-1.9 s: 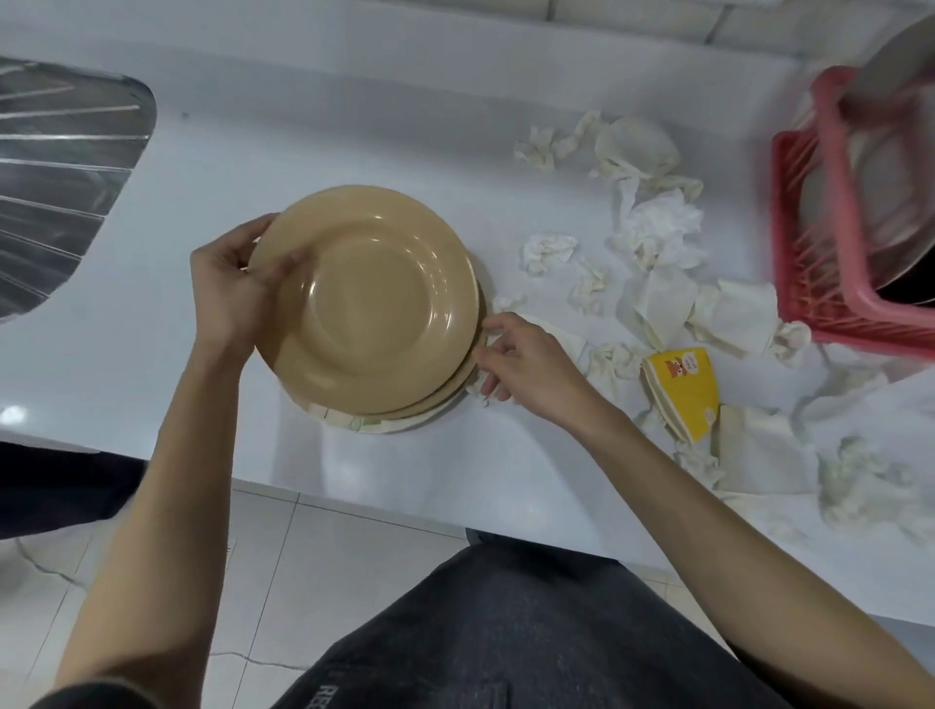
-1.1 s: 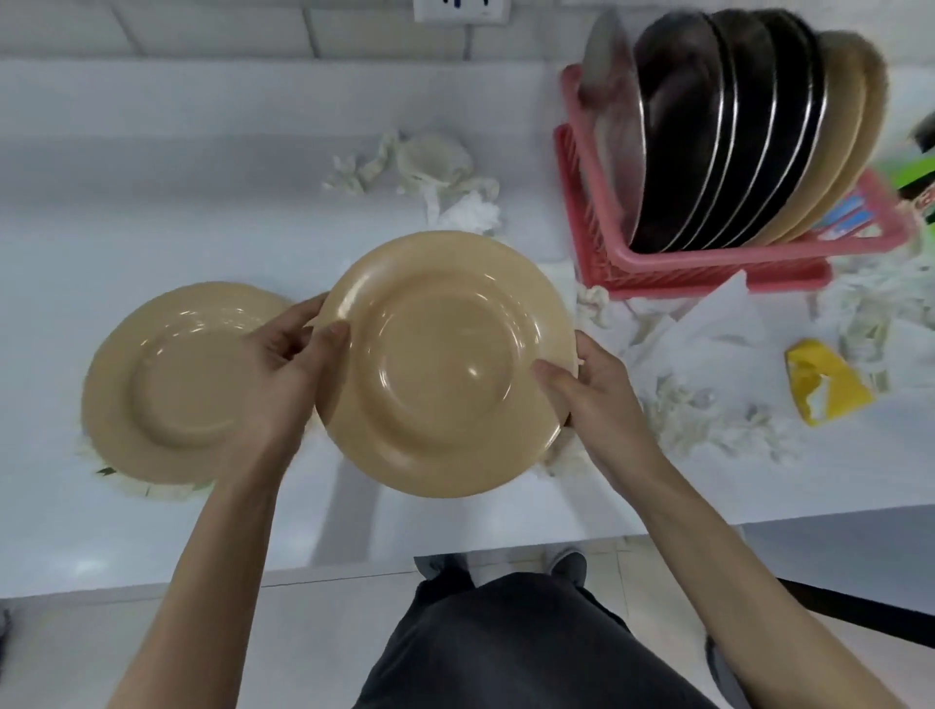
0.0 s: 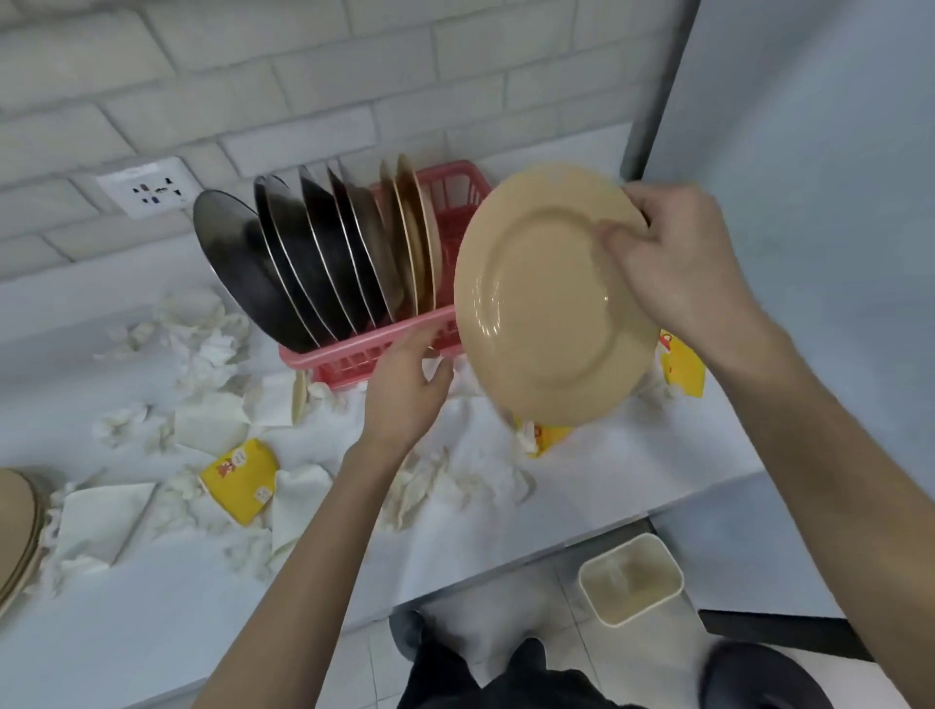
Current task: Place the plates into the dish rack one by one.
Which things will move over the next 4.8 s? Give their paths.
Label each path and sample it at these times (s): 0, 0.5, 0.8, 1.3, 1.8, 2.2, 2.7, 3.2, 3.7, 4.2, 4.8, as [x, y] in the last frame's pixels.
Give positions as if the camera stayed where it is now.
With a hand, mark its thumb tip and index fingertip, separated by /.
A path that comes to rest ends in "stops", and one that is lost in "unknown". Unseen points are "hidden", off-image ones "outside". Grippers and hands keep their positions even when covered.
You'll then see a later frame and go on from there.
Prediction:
tan plate: [558, 297] [482, 182] [452, 201] [442, 226] stops
tan plate: [12, 526] [12, 526] [12, 526] [12, 526] [12, 526] [12, 526] [12, 526] [12, 526] [12, 526] outside outside
left hand: [446, 356]/[448, 314] [452, 367]/[448, 311] [448, 367]/[451, 324] [444, 365]/[454, 333] [444, 368]/[456, 341] [448, 361]/[456, 336] [358, 438]/[378, 428] [94, 590]/[110, 577] outside outside outside
right hand: [611, 234]/[629, 252] [505, 97]/[515, 105] [460, 117]/[455, 123] [435, 164]/[435, 172] [432, 161]/[441, 184] [456, 166]/[466, 194] [430, 382]/[433, 404] [211, 536]/[216, 556] [27, 584]/[30, 606] [44, 561]/[49, 579] [71, 508]/[63, 518]

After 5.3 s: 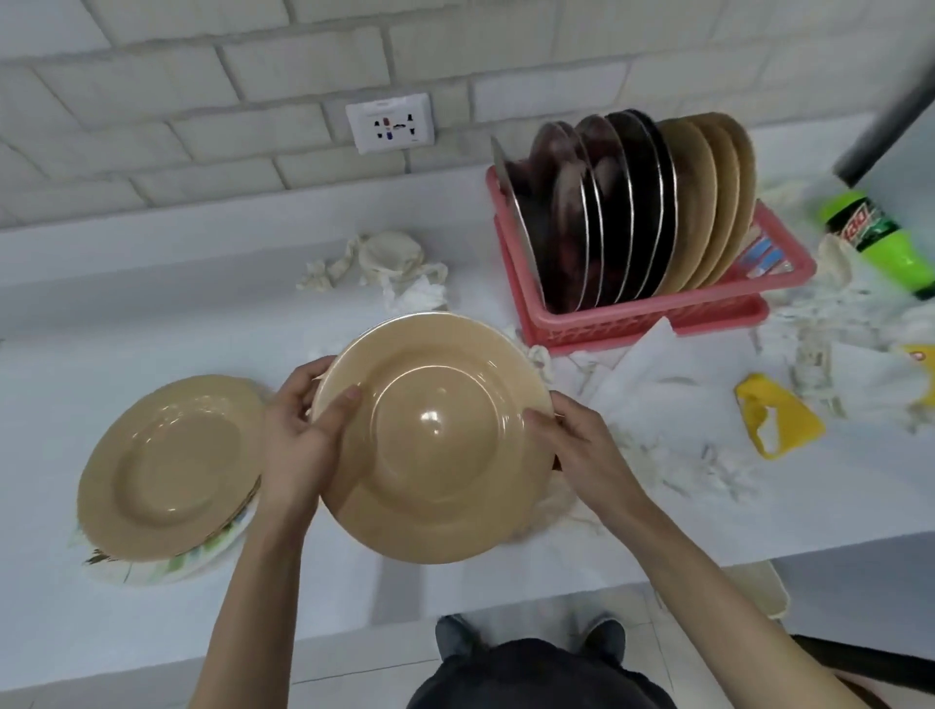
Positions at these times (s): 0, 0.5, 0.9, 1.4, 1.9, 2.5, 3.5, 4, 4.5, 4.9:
tan plate: [434, 437] [753, 434] [883, 312] [882, 153] [774, 183] [753, 199] [763, 199] stops
tan plate: [175, 468] [175, 468] [175, 468] [175, 468] [175, 468] [175, 468] [175, 468] [175, 468] [175, 468] [135, 466]
left hand: [355, 388]/[346, 360] [663, 400]/[662, 365] [738, 336]/[739, 289] [720, 349]/[710, 287] [723, 361]/[708, 288] [724, 366]/[708, 289] [694, 391]/[718, 389] [485, 468]/[504, 463] [157, 491]/[159, 475] [118, 478]/[92, 466]
right hand: [526, 413]/[519, 426] [847, 398]/[843, 400] outside outside [813, 108]/[812, 129] [763, 132]/[755, 177] [784, 325]/[787, 349] [536, 473]/[552, 496] [334, 493]/[342, 506] [331, 475]/[321, 490]

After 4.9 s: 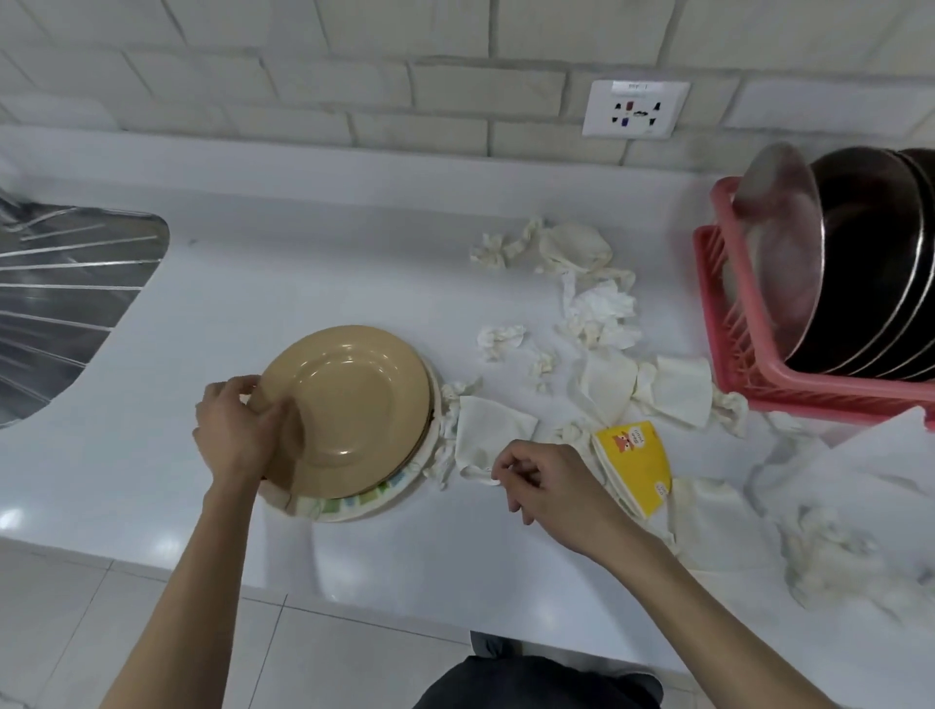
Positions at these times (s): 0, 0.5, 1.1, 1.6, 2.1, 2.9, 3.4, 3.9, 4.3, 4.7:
tan plate: [340, 411] [325, 384] [512, 413] [790, 509] outside outside outside outside outside outside
left hand: [287, 405]/[266, 387] [262, 356]/[241, 328] [446, 373]/[437, 332] [714, 477]/[724, 429] [927, 500]/[920, 454] outside outside outside outside outside
right hand: [506, 472]/[498, 486] [496, 449]/[491, 462] [604, 411]/[593, 413] [911, 490]/[913, 476] outside outside outside outside outside outside

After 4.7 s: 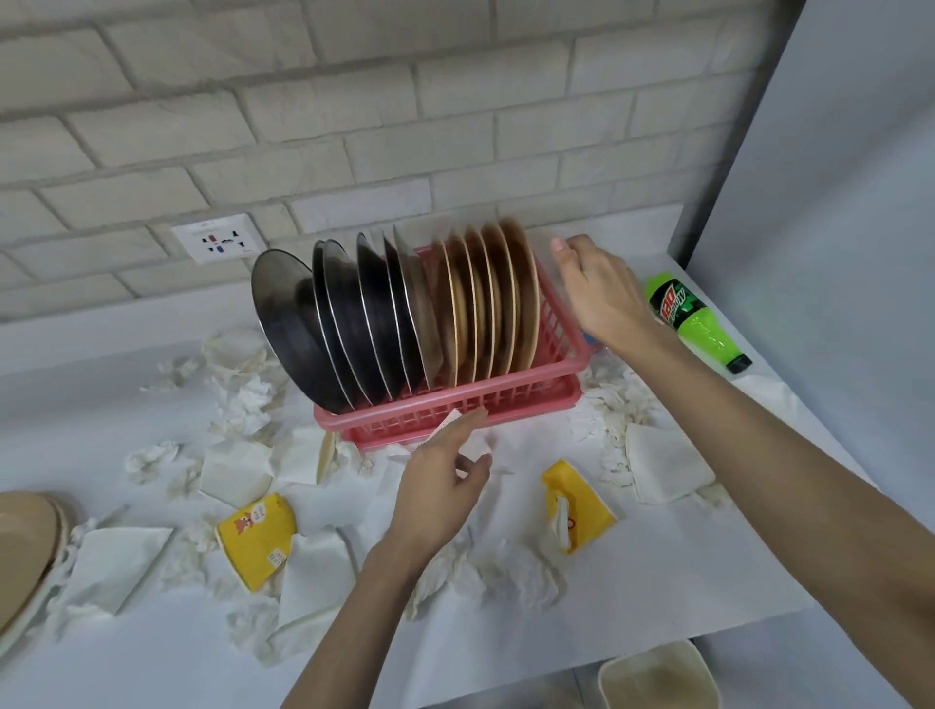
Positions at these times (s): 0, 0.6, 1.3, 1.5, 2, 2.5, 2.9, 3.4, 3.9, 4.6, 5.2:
tan plate: [20, 558] [20, 558] [20, 558] [18, 591] outside [201, 511] [398, 513] [644, 418] [632, 265] [539, 287] [540, 290]
left hand: [490, 455]/[493, 407] [175, 563]/[189, 566] outside outside outside [52, 510]/[60, 477] [312, 501]/[289, 464] [503, 448]/[500, 392] [516, 458]/[510, 405] [514, 464]/[515, 442] [517, 464]/[518, 459]
right hand: [563, 239]/[566, 255] [299, 464]/[299, 486] [52, 559]/[46, 577] [34, 560]/[30, 576] [70, 531]/[68, 543] [224, 436]/[201, 449] [427, 449]/[409, 453] [698, 347]/[718, 382] [701, 202]/[722, 232] [548, 237]/[549, 266] [547, 242]/[546, 267]

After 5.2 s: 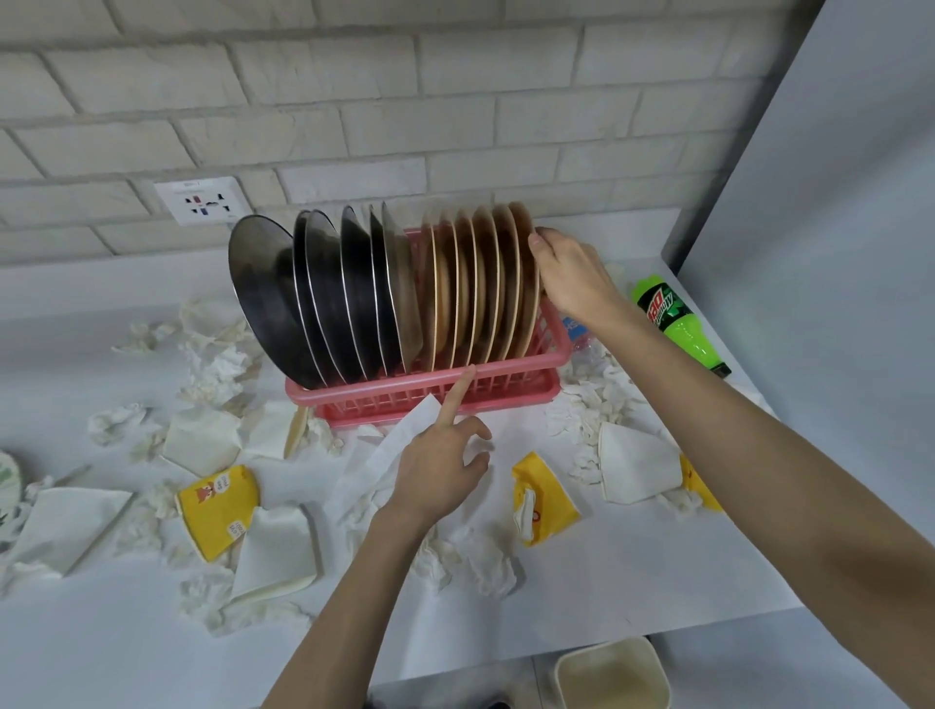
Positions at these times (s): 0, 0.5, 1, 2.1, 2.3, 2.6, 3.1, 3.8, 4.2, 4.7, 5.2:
white plate with leaf pattern: [7, 494] [7, 494] [7, 494] outside outside outside outside [242, 493] [483, 431] [705, 308] [639, 231]
left hand: [487, 453]/[488, 448] [433, 447]/[450, 438] [182, 487]/[198, 481] outside outside outside outside [171, 456]/[145, 400] [370, 437]/[360, 375] [525, 403]/[537, 364] [521, 421]/[524, 366]
right hand: [536, 232]/[533, 258] [498, 278]/[493, 297] [211, 465]/[211, 484] [14, 472]/[27, 470] [12, 476]/[25, 474] outside [102, 431]/[113, 426] [355, 412]/[342, 410] [569, 327]/[566, 332] [767, 176]/[769, 175] [707, 115]/[693, 115]

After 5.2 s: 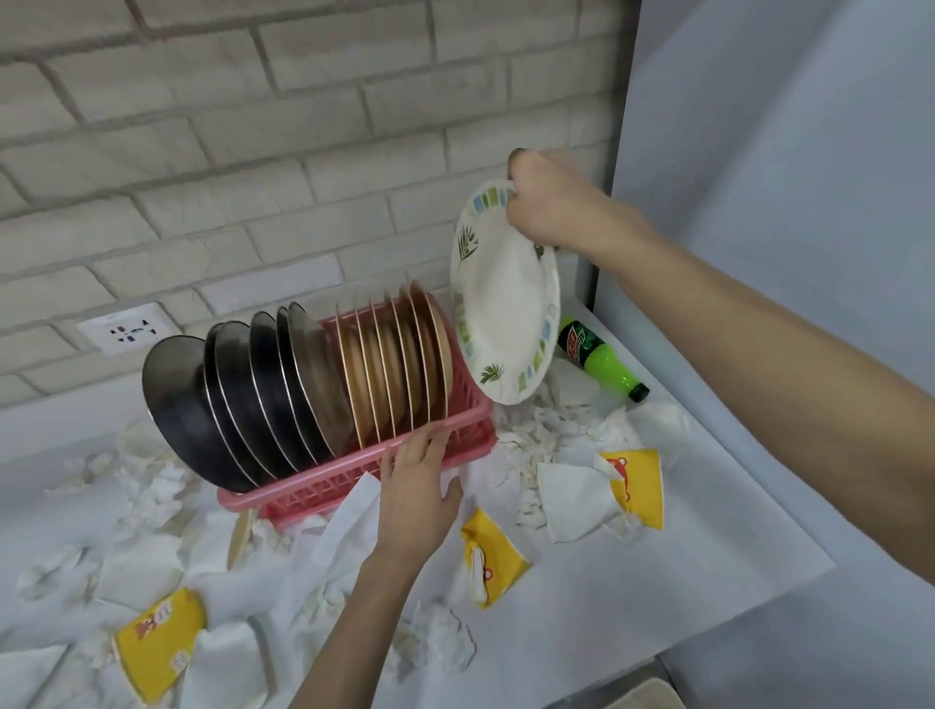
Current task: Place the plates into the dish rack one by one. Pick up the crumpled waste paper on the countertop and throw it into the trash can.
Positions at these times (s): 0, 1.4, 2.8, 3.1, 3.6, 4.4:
white plate with leaf pattern: [504, 292] [454, 340] [437, 315] stops
crumpled white paper: [405, 648] [405, 648] [405, 648] [405, 648] [429, 619] [395, 614]
crumpled white tissue: [446, 637] [446, 637] [446, 637] [446, 637] [446, 637] [482, 676]
left hand: [454, 481]/[447, 427] [455, 477]/[457, 453] outside [330, 704]/[353, 691] [371, 662]/[389, 639] [391, 684]/[400, 630]
right hand: [531, 194]/[521, 195] [438, 280]/[436, 269] [427, 681]/[424, 691] outside [432, 676]/[434, 635] [477, 703]/[490, 689]

